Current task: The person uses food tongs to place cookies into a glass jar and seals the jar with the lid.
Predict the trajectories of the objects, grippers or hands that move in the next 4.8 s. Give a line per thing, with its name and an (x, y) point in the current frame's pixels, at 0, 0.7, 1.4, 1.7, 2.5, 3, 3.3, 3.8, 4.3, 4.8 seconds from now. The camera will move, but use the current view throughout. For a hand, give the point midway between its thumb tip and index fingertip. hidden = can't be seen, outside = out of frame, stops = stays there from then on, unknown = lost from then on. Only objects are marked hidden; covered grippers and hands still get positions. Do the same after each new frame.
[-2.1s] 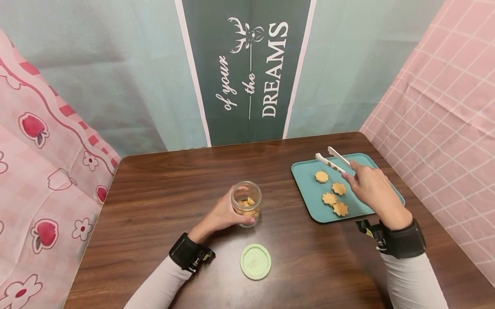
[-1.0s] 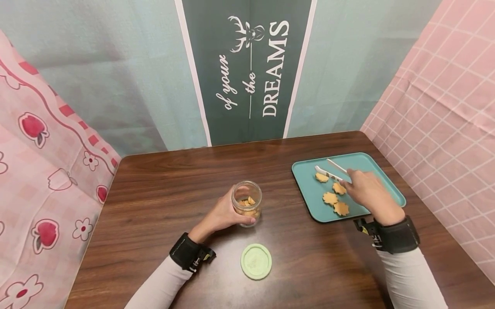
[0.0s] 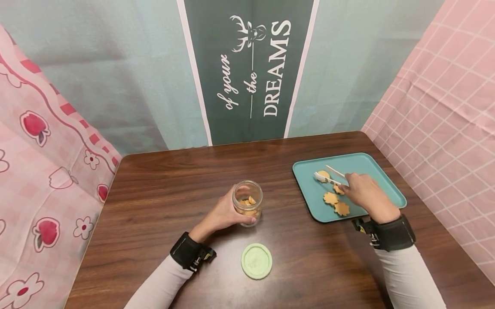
white food tongs: (334, 178) (333, 180) (333, 180) (332, 179) (333, 176) (332, 174) (331, 173) (328, 171) (322, 171) (318, 173)
round yellow cookie: (323, 176) (322, 175) (321, 174) (322, 173) (321, 169) (319, 167) (318, 165) (314, 163) (308, 163) (304, 163)
right hand: (350, 189) (348, 192) (347, 191) (346, 190) (348, 186) (347, 184) (346, 183) (343, 183) (338, 181) (334, 181)

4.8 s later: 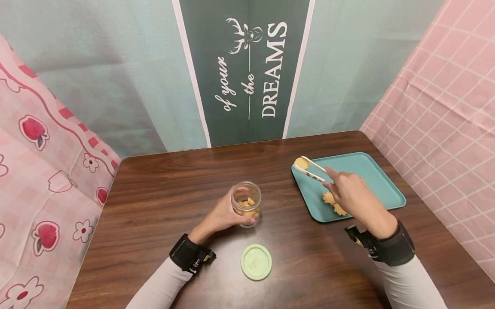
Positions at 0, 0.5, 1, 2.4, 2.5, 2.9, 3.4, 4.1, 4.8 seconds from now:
white food tongs: (316, 173) (311, 172) (308, 175) (283, 192) (280, 195) (274, 199) (288, 187) (305, 176) (328, 187)
round yellow cookie: (302, 163) (296, 163) (292, 166) (263, 183) (260, 186) (254, 193) (252, 200) stops
right hand: (332, 181) (328, 180) (325, 181) (299, 196) (296, 198) (291, 204) (303, 194) (320, 184) (345, 196)

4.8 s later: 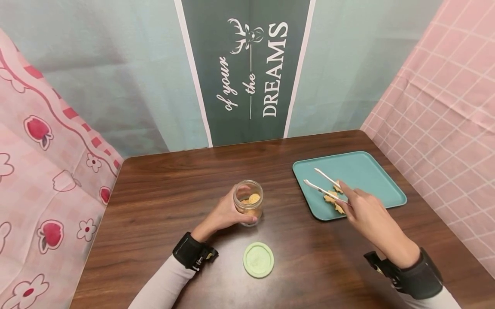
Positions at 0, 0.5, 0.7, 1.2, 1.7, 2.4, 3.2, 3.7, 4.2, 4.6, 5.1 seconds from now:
white food tongs: (329, 185) (336, 193) (338, 197) (341, 202) (343, 203) (342, 202) (340, 197) (339, 195) (335, 191) (329, 189) (320, 187)
flower-shaped yellow cookie: (330, 197) (330, 197) (330, 197) (330, 197) (330, 197) (331, 197) (328, 191) (326, 188) (320, 183) (314, 181) (304, 179)
right hand: (346, 194) (355, 203) (358, 207) (362, 211) (362, 211) (362, 211) (361, 208) (360, 205) (357, 201) (347, 196) (339, 196)

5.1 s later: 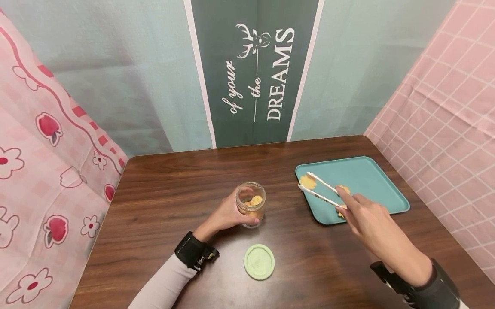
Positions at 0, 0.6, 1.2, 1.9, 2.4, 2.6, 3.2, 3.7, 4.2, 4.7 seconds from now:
white food tongs: (324, 191) (311, 187) (301, 190) (283, 193) (269, 196) (267, 198) (270, 195) (274, 195) (283, 195) (293, 195)
flower-shaped yellow cookie: (308, 182) (294, 180) (283, 182) (265, 185) (253, 192) (251, 193) (247, 201) stops
right hand: (342, 199) (332, 197) (319, 199) (301, 200) (288, 203) (286, 203) (288, 201) (291, 202) (299, 203) (309, 204)

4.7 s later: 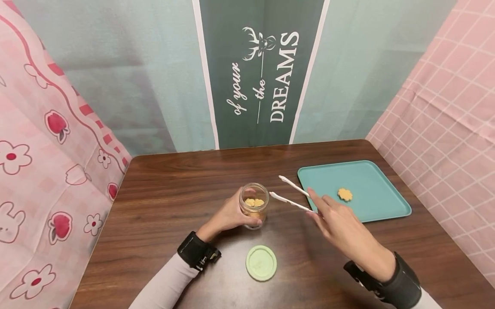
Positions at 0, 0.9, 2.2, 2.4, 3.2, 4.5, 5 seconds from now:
white food tongs: (297, 195) (319, 201) (350, 213) (353, 214) (358, 221) stops
right hand: (313, 204) (336, 210) (368, 223) (372, 226) (380, 231) stops

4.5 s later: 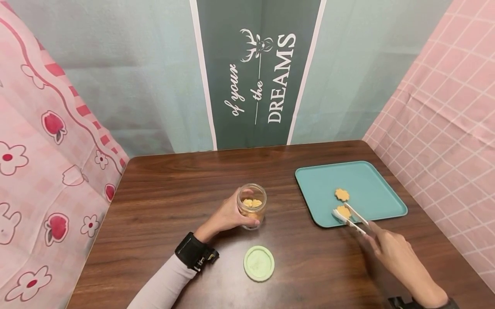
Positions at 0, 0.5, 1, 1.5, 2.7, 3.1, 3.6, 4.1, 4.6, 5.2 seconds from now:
white food tongs: (354, 220) (356, 217) (356, 212) (355, 208) (347, 201) (338, 197) (329, 195) (319, 193) (304, 191) (290, 192)
flower-shaped yellow cookie: (343, 213) (344, 209) (344, 204) (343, 200) (333, 190) (325, 187) (316, 187) (305, 184) (288, 183) (274, 184)
right hand: (375, 231) (377, 228) (378, 225) (375, 221) (367, 212) (358, 208) (348, 206) (337, 203) (320, 201) (304, 200)

